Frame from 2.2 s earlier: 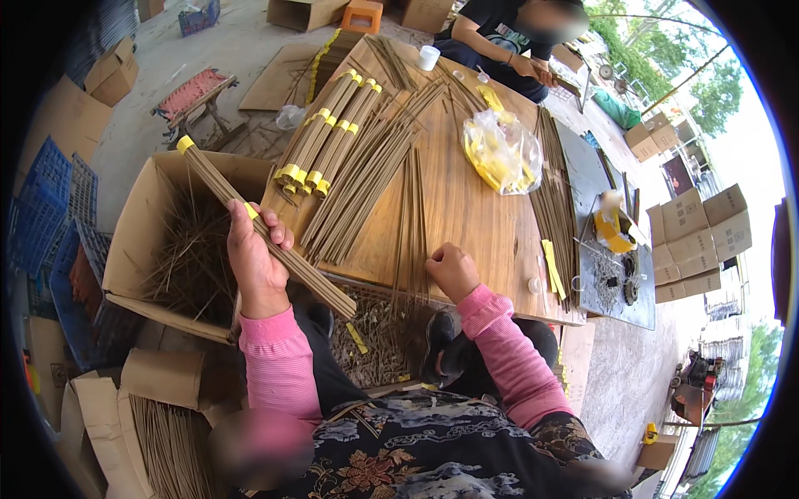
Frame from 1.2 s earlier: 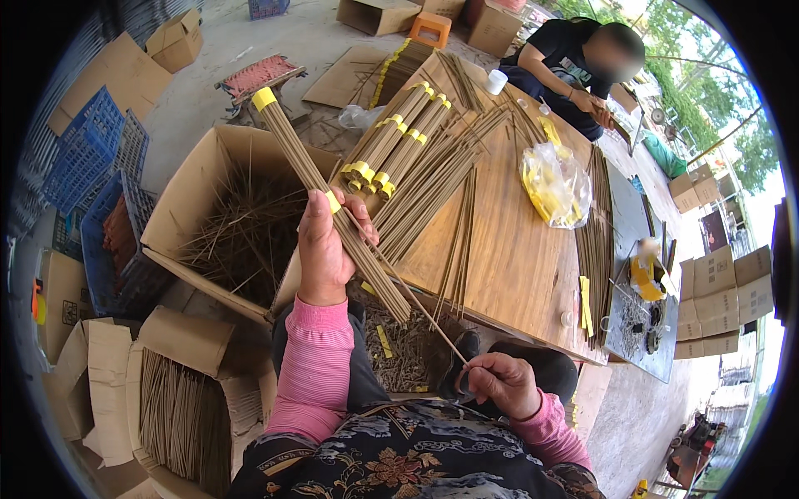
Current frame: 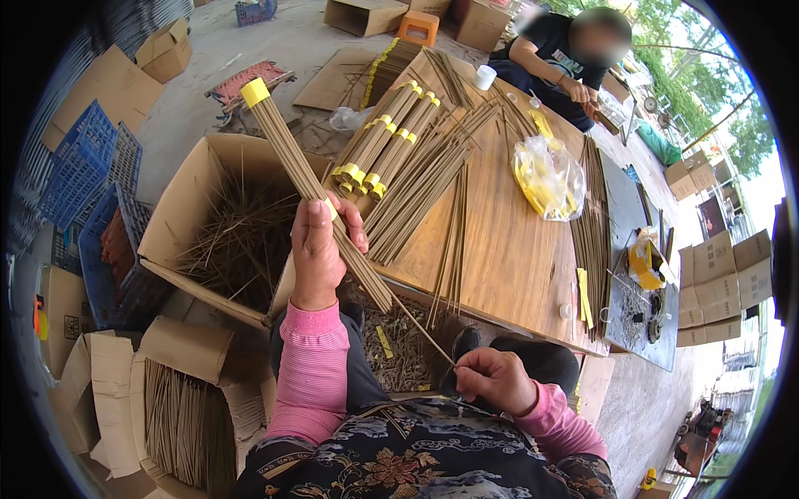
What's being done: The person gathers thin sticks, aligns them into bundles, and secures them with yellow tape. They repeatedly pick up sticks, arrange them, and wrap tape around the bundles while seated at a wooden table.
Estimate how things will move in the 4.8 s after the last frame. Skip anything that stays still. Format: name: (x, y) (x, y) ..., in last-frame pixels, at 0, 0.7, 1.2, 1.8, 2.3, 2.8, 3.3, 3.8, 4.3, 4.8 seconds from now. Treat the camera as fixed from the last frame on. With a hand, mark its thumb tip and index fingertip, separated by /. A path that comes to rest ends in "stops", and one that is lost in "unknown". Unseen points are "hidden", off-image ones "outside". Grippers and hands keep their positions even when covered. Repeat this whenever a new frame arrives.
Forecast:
stick bundle with yellow tape bands: (328, 207) (330, 207) (331, 208) (327, 210) (343, 211) (336, 211) (342, 211) (355, 215) (411, 244) (500, 335)
single thin brown stick: (395, 297) (373, 272) (359, 248) (348, 241) (363, 241) (356, 238) (361, 240) (368, 238) hidden hidden
left hand: (311, 202)/(337, 208) (308, 197)/(337, 204) (309, 194)/(337, 202) (299, 194)/(327, 202) (317, 197)/(345, 205) (311, 196)/(339, 204) (317, 197)/(344, 206) (335, 199)/(358, 210) (409, 241)/(424, 248) (509, 354)/(506, 311)
right hand: (459, 372)/(457, 374) (442, 354)/(441, 354) (429, 345)/(429, 344) (426, 339)/(424, 336) (437, 345)/(435, 345) (432, 340)/(431, 339) (435, 346)/(433, 349) (437, 343)/(435, 343) (479, 306)/(483, 282) (522, 324)/(486, 314)

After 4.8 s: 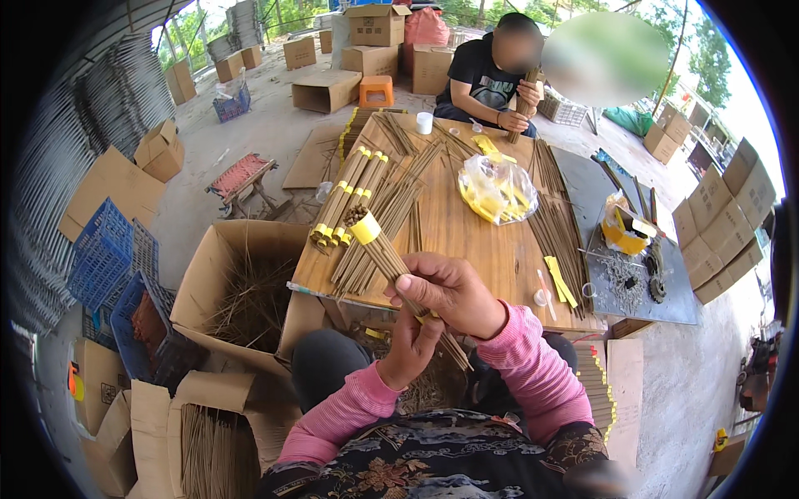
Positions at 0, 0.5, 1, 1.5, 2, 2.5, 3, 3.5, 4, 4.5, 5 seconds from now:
stick bundle with yellow tape bands: (416, 304) (441, 356) (454, 372) (389, 348) (393, 349) (401, 352) (406, 351) (446, 362) (438, 361) (439, 357) (435, 354)
left hand: (435, 322)/(434, 294) (357, 300)/(396, 260) (374, 294)/(413, 289) (261, 261)/(295, 254) (269, 262)/(305, 257) (284, 259)/(318, 255) (289, 262)/(325, 257) (352, 298)/(387, 280) (405, 333)/(427, 307) stops
right hand: (405, 281)/(390, 286) (427, 337)/(413, 348) (439, 348)/(413, 341) (489, 406)/(474, 400) (489, 402)/(481, 410) (489, 400)/(480, 406) (486, 401)/(485, 402) (493, 361)/(498, 353) (436, 345)/(443, 336) (439, 358)/(445, 328) (432, 358)/(431, 331)

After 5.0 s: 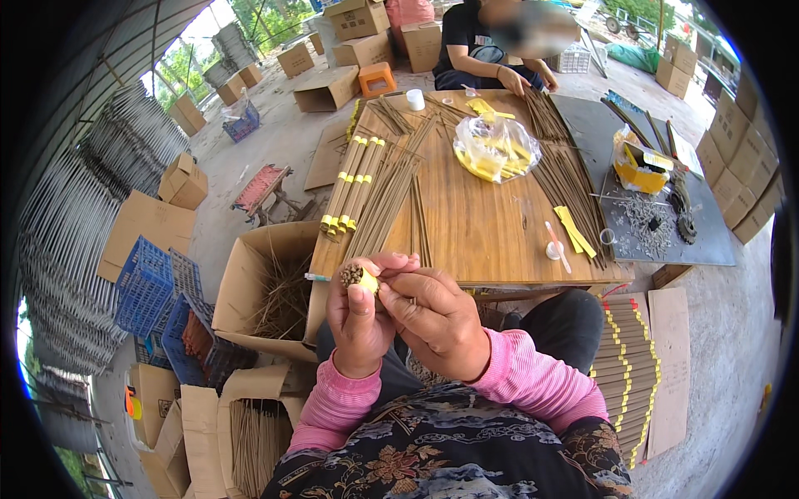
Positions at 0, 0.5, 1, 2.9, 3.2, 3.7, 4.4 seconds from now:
stick bundle with yellow tape bands: (393, 314) (390, 313) (355, 306) (359, 314) (354, 314) (343, 318) (347, 320)
left hand: (355, 292)/(377, 268) (338, 271)/(359, 259) (235, 254)/(252, 244) (258, 251)/(274, 242) (251, 251)/(268, 244) (243, 253)/(257, 248) (251, 253)/(266, 247)
right hand: (402, 320)/(383, 291) (402, 312)/(380, 275) (487, 347)/(480, 342) (484, 377)/(484, 376) (481, 378)/(481, 377) (471, 391)/(470, 394) (475, 395)/(474, 398)

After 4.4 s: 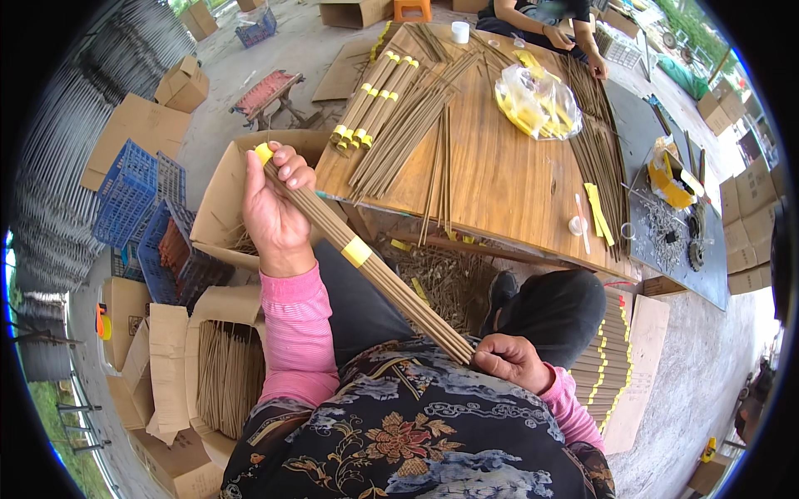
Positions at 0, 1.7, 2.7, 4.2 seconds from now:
stick bundle with yellow tape bands: (357, 252) (358, 256) (346, 254) (375, 268)
right hand: (479, 361)/(475, 363) (471, 368)/(471, 366) (468, 370)/(465, 366) (421, 323)/(436, 324)

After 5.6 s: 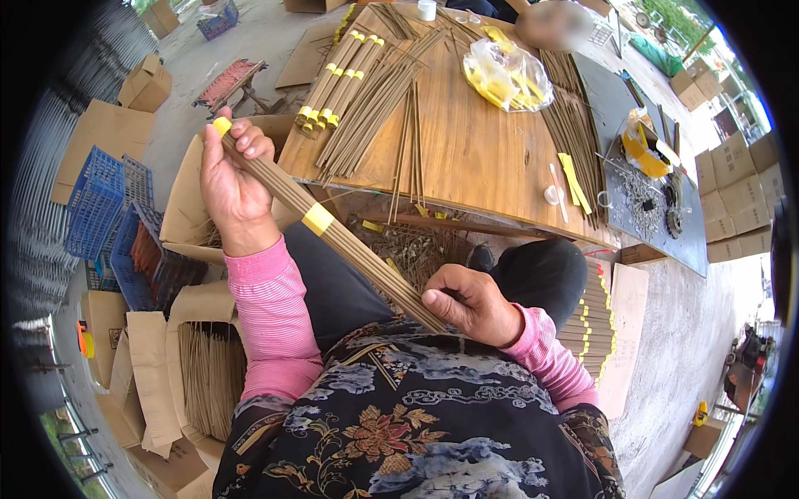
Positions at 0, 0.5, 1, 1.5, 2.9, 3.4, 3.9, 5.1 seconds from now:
stick bundle with yellow tape bands: (318, 221) (300, 215) (312, 226) (347, 240) (330, 224) (354, 148) (499, 112) (473, 169)
right hand: (427, 300)/(430, 297) (461, 302)/(453, 302) (447, 331)/(446, 328) (401, 298)/(414, 294) (412, 289)/(419, 286) (507, 220)/(498, 225) (523, 228)/(515, 233) (484, 218)/(505, 164)

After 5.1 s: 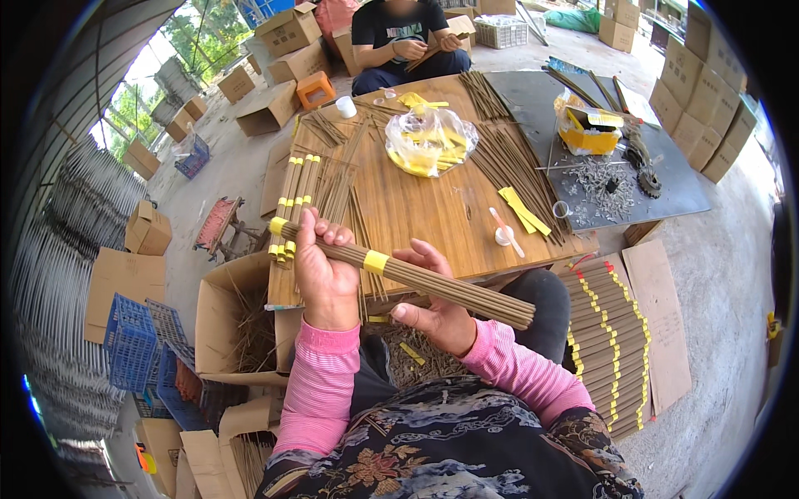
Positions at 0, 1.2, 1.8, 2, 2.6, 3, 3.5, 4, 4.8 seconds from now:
stick bundle with yellow tape bands: (387, 266) (383, 331) (386, 323) (378, 330) (381, 332) (382, 336) (382, 327) (376, 345) (399, 373)
left hand: (299, 212)/(312, 212) (296, 245)/(304, 239) (299, 256)/(309, 218) (324, 263)/(322, 232) (319, 251)/(319, 231) (297, 280)/(312, 221) (351, 282)/(326, 238) (369, 292)/(341, 255) (440, 353)/(445, 335)
right hand: (396, 309)/(408, 251) (356, 334)/(372, 326) (355, 320)/(359, 307) (356, 329)/(358, 316) (356, 323)/(364, 311) (354, 335)/(354, 322) (360, 324)/(359, 306) (357, 345)/(341, 315) (427, 321)/(435, 321)

